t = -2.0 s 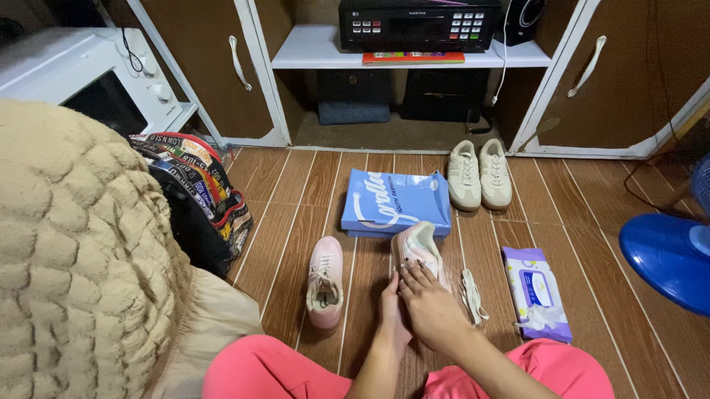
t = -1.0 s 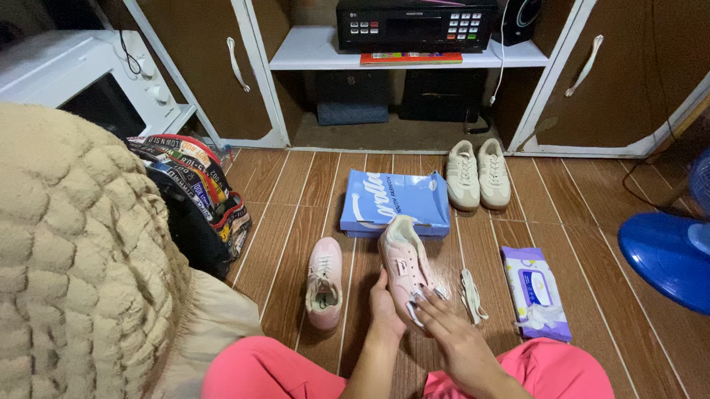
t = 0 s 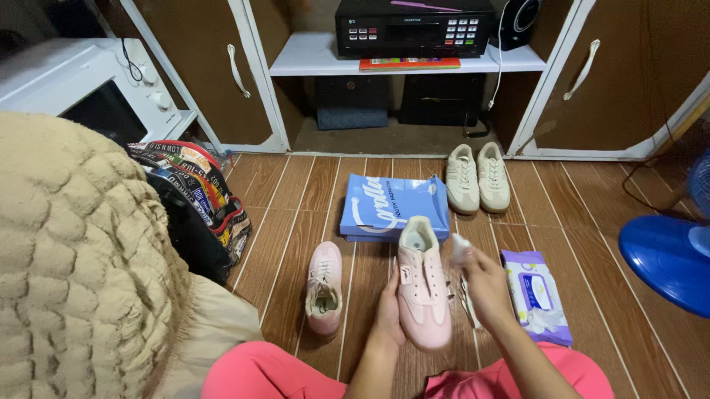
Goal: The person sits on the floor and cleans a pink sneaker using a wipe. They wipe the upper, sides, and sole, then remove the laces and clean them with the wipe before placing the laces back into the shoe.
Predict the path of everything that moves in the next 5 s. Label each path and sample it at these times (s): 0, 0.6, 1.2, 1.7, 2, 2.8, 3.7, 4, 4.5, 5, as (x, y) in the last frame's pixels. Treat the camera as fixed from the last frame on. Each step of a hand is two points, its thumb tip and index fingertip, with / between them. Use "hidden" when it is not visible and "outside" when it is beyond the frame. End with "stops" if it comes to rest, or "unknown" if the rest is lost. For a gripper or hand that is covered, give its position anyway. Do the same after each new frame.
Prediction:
white wet wipe: (458, 247) (448, 268) (439, 287) (438, 291) (445, 276) (449, 259) (442, 257) stops
right hand: (468, 252)/(455, 250) (449, 275)/(442, 263) (447, 302)/(441, 286) (447, 305)/(440, 290) (451, 287)/(440, 278) (449, 264)/(439, 259) (439, 263)/(430, 264) stops

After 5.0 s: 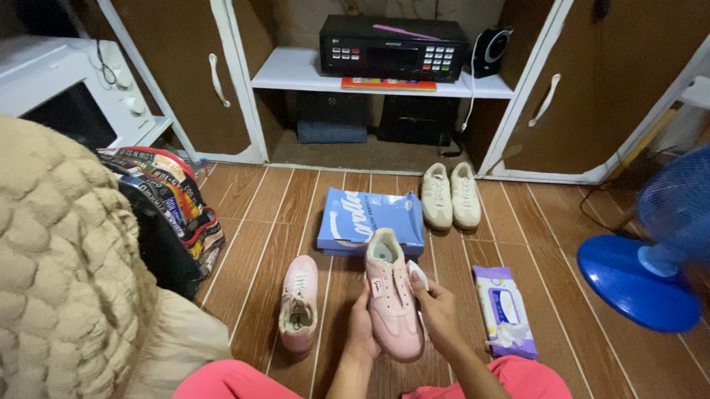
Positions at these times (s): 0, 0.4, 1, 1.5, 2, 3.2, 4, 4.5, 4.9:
pink sneaker without laces: (392, 295) (393, 295) (392, 296) (393, 296) (392, 295) (396, 292) (407, 267) stops
white wet wipe: (417, 274) (417, 275) (416, 274) (417, 275) (416, 275) (419, 262) (430, 263) (427, 270) (431, 252)
left hand: (366, 282)/(394, 277) (367, 281)/(394, 275) (367, 282)/(393, 275) (366, 283)/(394, 278) (366, 282)/(392, 279) (371, 277)/(398, 275) (381, 250)/(403, 247) stops
right hand: (415, 277)/(405, 279) (417, 277)/(404, 281) (416, 279)/(406, 280) (418, 279)/(406, 276) (418, 279)/(406, 281) (418, 266)/(410, 261) (433, 272)/(420, 264) (429, 283)/(420, 274) (433, 260)/(425, 252)

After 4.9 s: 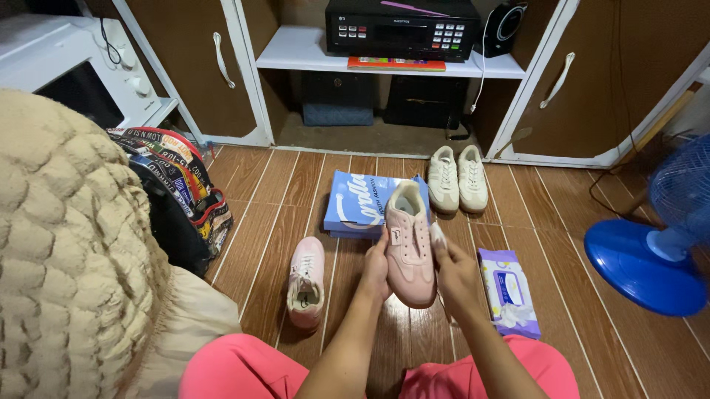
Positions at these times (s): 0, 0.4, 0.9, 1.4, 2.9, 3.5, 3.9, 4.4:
pink sneaker without laces: (409, 244) (411, 246) (404, 246) (406, 245) (413, 258) (403, 257) (400, 257) (405, 263)
white wet wipe: (436, 234) (435, 232) (429, 247) (427, 231) (433, 223) (421, 259) (423, 282) (428, 253)
left hand: (385, 229)/(403, 229) (387, 230)/(406, 231) (378, 232)/(400, 229) (379, 230)/(400, 228) (389, 240)/(407, 241) (380, 241)/(397, 245) (377, 240)/(393, 240) (380, 246)/(398, 246)
right hand: (438, 242)/(430, 234) (433, 236)/(425, 229) (432, 256)/(421, 251) (426, 238)/(416, 230) (431, 226)/(427, 218) (425, 272)/(420, 261) (432, 296)/(427, 276) (428, 260)/(425, 252)

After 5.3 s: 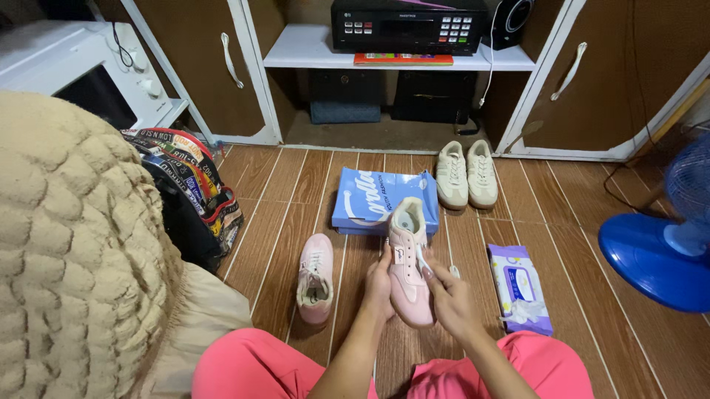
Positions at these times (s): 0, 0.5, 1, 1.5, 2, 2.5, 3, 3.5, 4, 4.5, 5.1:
pink sneaker without laces: (408, 262) (407, 260) (410, 263) (407, 264) (406, 265) (404, 261) (409, 261) (413, 262) (408, 265) (408, 263) (424, 278)
white wet wipe: (422, 262) (413, 286) (463, 232) (423, 251) (420, 278) (421, 296) (453, 243) (434, 243) (428, 273) (435, 293) (461, 226)
left hand: (386, 245)/(404, 248) (382, 245)/(401, 247) (384, 248)/(402, 245) (384, 253)/(404, 250) (384, 253)/(404, 249) (378, 249)/(398, 246) (381, 247)/(401, 245) (384, 247)/(392, 237) (381, 252)/(389, 242) (379, 253)/(388, 240) (398, 264)/(418, 261)
right hand: (427, 274)/(424, 262) (426, 307)/(416, 284) (464, 243)/(463, 235) (425, 265)/(422, 255) (430, 300)/(427, 289) (437, 313)/(428, 300) (461, 244)/(451, 239) (434, 252)/(425, 245) (433, 290)/(428, 277) (449, 307)/(439, 296) (468, 235)/(455, 228)

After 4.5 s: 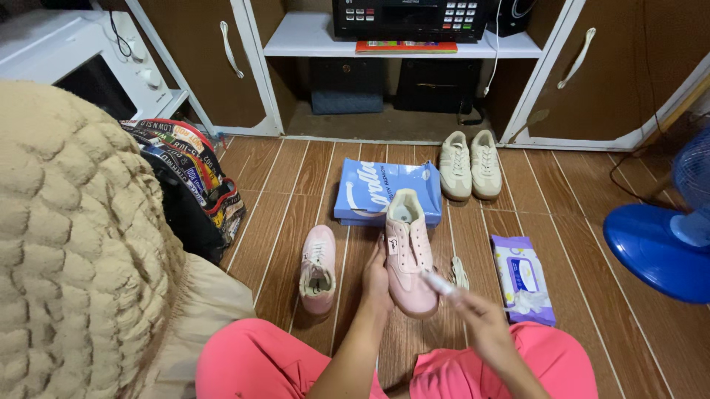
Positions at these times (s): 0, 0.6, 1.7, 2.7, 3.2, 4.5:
pink sneaker without laces: (410, 253) (426, 267) (411, 244) (405, 249) (396, 247) (402, 252)
white wet wipe: (437, 283) (464, 216) (475, 237) (468, 232) (451, 241) (463, 233)
left hand: (381, 243)/(390, 230) (400, 254)/(420, 251) (336, 264)/(378, 238) (369, 246)/(389, 236) (366, 247)/(381, 237) (373, 247)/(386, 235)
right hand: (451, 297)/(442, 286) (471, 225)/(458, 218) (470, 246)/(458, 256) (470, 236)/(465, 229) (450, 259)/(453, 236) (468, 240)/(462, 232)

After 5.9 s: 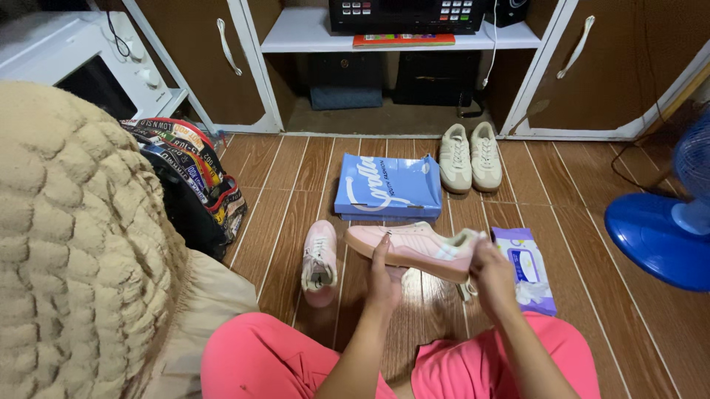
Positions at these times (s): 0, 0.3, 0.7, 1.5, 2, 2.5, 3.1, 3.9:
pink sneaker without laces: (414, 249) (421, 248) (432, 248) (439, 269) (436, 273) (434, 272) (429, 263) (423, 264)
white wet wipe: (479, 238) (489, 239) (502, 236) (477, 235) (466, 242) (459, 243) (487, 242) (450, 232)
left hand: (383, 242)/(390, 232) (399, 242)/(388, 225) (425, 259)/(387, 228) (422, 314)/(401, 274) (424, 317)/(405, 275) (425, 312)/(404, 267) (431, 305)/(408, 269) (429, 301)/(409, 265)
right hand: (484, 238)/(469, 247) (490, 239)/(472, 233) (506, 240)/(488, 234) (485, 240)/(471, 233) (473, 247)/(460, 244) (467, 253)/(460, 239) (500, 252)/(490, 248) (455, 247)/(452, 232)

